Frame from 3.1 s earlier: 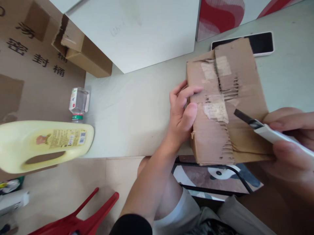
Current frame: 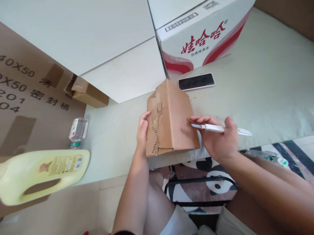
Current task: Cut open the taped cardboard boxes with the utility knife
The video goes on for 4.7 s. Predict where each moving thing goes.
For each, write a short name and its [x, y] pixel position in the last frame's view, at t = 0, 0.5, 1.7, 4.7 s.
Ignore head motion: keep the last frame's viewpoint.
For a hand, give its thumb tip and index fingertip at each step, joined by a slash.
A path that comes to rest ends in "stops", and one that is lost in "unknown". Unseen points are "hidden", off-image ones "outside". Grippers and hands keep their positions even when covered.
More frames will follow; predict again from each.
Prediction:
small taped cardboard box: [171, 119] [178, 114] [164, 110] [183, 113]
white utility knife: [220, 129] [235, 127] [219, 125] [215, 123]
left hand: [146, 119]/[149, 114] [151, 120]/[149, 116] [144, 119]/[144, 110] unknown
right hand: [233, 115]/[200, 124] [253, 112]/[214, 120] [204, 117]/[200, 106] [203, 112]/[202, 111]

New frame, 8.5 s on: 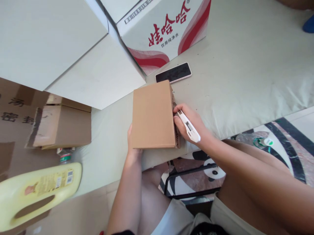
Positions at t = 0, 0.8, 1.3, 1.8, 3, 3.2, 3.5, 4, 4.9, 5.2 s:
right hand: [175, 118]/[175, 115] [175, 118]/[175, 115] [175, 117]/[175, 115] [175, 118]/[175, 115] [175, 118]/[175, 116] [175, 118]/[175, 116] [175, 118]/[175, 116] [175, 118]/[175, 116] [175, 118]/[175, 110] [174, 117]/[176, 108]

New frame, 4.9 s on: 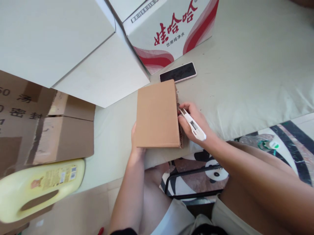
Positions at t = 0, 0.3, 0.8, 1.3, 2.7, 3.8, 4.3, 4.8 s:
small taped cardboard box: [158, 115] [158, 114] [158, 114] [154, 110] [153, 104] [148, 122] [167, 121] [166, 120]
white utility knife: [193, 123] [193, 122] [194, 122] [204, 117] [203, 121] [206, 113] [200, 126] [211, 126]
left hand: [144, 121]/[145, 122] [145, 121]/[146, 122] [144, 122]/[145, 123] [132, 128]/[134, 118] [129, 138]/[134, 117] [155, 166]/[161, 145] [191, 194]/[191, 167] [190, 194]/[192, 168]
right hand: [179, 117]/[179, 110] [179, 116]/[181, 108] [179, 116]/[180, 107] [185, 109]/[186, 104] [177, 114]/[182, 111] [186, 103]/[185, 98] [169, 111]/[173, 105] [181, 110]/[183, 103]

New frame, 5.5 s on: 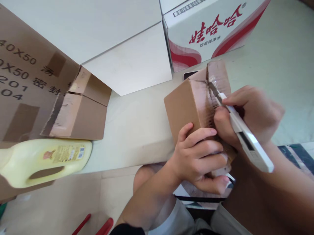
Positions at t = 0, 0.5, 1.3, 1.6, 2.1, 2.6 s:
small taped cardboard box: [199, 112] [199, 112] [181, 107] [181, 107] [166, 106] [169, 104]
white utility knife: [241, 129] [248, 133] [245, 110] [231, 121] [222, 122] [211, 121]
left hand: [230, 182]/[224, 164] [223, 174]/[223, 164] [178, 135]/[180, 127] [193, 148]/[176, 120] [132, 120]/[135, 115] [150, 121]/[149, 117]
right hand: [221, 110]/[227, 113] [222, 113]/[230, 116] [221, 98]/[225, 93] [210, 112]/[209, 104] [203, 112]/[203, 108] [196, 116]/[198, 112]

